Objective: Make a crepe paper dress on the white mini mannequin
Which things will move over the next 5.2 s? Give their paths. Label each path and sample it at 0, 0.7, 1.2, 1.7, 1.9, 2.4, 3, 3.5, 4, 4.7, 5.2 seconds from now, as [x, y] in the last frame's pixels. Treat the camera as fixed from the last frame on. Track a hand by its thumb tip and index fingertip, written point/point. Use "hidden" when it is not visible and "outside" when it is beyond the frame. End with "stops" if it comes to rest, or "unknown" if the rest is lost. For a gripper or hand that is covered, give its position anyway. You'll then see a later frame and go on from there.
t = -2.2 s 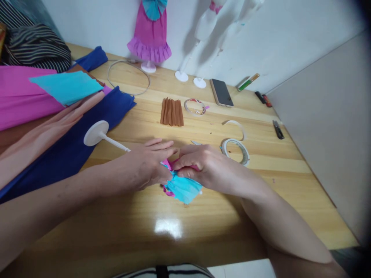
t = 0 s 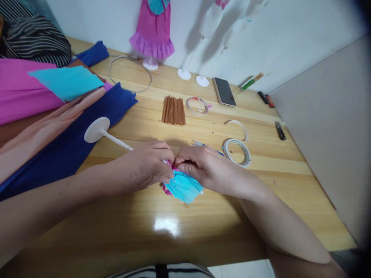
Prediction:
white mini mannequin with blue and pink crepe paper bodice: [172, 176] [171, 176] [171, 174] [173, 175] [173, 178] [169, 177] [161, 171] [161, 170] [172, 182] [169, 174] [170, 174]
left hand: [171, 177]/[166, 180] [171, 177]/[165, 180] [172, 176]/[164, 181] [173, 177]/[170, 180] [173, 178]/[170, 180] [168, 185]/[165, 190] [162, 199]/[163, 204] [168, 189]/[168, 193] [171, 176]/[168, 183] [173, 180]/[172, 185] [172, 176]/[164, 187]
right hand: [180, 165]/[179, 174] [178, 166]/[180, 177] [181, 169]/[185, 182] [179, 171]/[182, 182] [179, 173]/[179, 182] [180, 173]/[183, 184] [180, 176]/[186, 187] [182, 177]/[184, 185] [183, 175]/[184, 187] [182, 174]/[182, 185] [178, 175]/[181, 183]

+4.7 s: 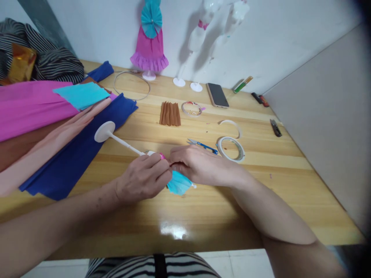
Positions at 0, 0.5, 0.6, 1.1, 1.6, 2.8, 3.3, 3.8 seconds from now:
white mini mannequin with blue and pink crepe paper bodice: [165, 165] [166, 165] [165, 165] [159, 163] [159, 163] [157, 167] stops
left hand: [168, 169]/[167, 174] [167, 166]/[160, 176] [167, 166]/[160, 176] [157, 178]/[166, 176] [157, 180]/[166, 174] unknown

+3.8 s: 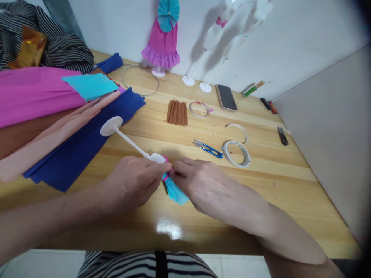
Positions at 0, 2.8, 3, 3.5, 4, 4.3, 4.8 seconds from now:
white mini mannequin with blue and pink crepe paper bodice: [161, 164] [208, 109] [209, 102] [212, 98] [232, 79] [245, 58] [213, 85]
right hand: [179, 181]/[176, 186] [163, 163]/[168, 138] [162, 157]/[169, 131] [167, 148]/[184, 137] unknown

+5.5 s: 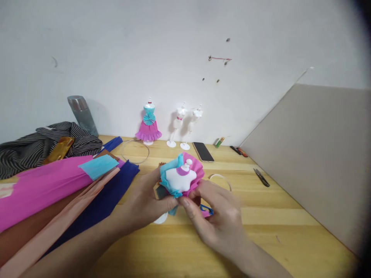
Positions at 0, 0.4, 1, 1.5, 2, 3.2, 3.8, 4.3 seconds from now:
left hand: [179, 197]/[181, 179] [182, 197]/[182, 179] [175, 197]/[181, 179] [176, 198]/[183, 185] [182, 198]/[183, 187] [183, 198]/[185, 188] [177, 189]/[174, 166] [175, 197]/[173, 184]
right hand: [184, 196]/[191, 209] [182, 201]/[187, 209] [184, 200]/[188, 211] [184, 199]/[183, 209] [187, 194]/[197, 210] [186, 197]/[191, 210] [191, 187]/[193, 195] [172, 209]/[183, 210]

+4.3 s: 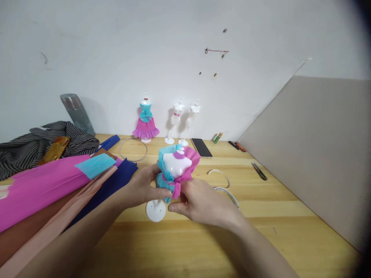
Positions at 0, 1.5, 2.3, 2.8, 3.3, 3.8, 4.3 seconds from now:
white mini mannequin with blue and pink crepe paper bodice: [173, 175] [147, 210] stops
left hand: [173, 193]/[171, 181] [142, 189]/[140, 205] [136, 181]/[135, 183] [135, 179]/[133, 180] [142, 208]/[146, 201] [142, 207]/[145, 202] [143, 201]/[143, 194]
right hand: [170, 205]/[181, 206] [152, 221]/[157, 228] [151, 223]/[157, 231] [150, 223]/[156, 233] [149, 221]/[155, 234] stops

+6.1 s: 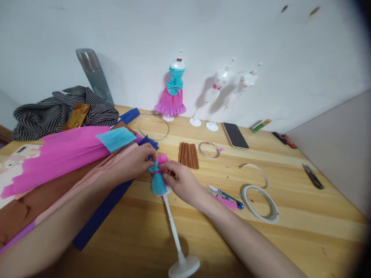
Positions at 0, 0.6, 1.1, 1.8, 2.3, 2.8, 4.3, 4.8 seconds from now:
left hand: [152, 161]/[154, 164] [153, 161]/[158, 160] [155, 159]/[159, 155] [157, 160]/[159, 162] [162, 162]/[163, 161] [156, 151]/[160, 150] unknown
right hand: [166, 174]/[156, 172] [167, 173]/[159, 176] [166, 173]/[156, 173] [165, 185]/[162, 185] [164, 186]/[162, 184] [182, 169]/[171, 171] [233, 197]/[226, 193] [235, 198]/[225, 194]

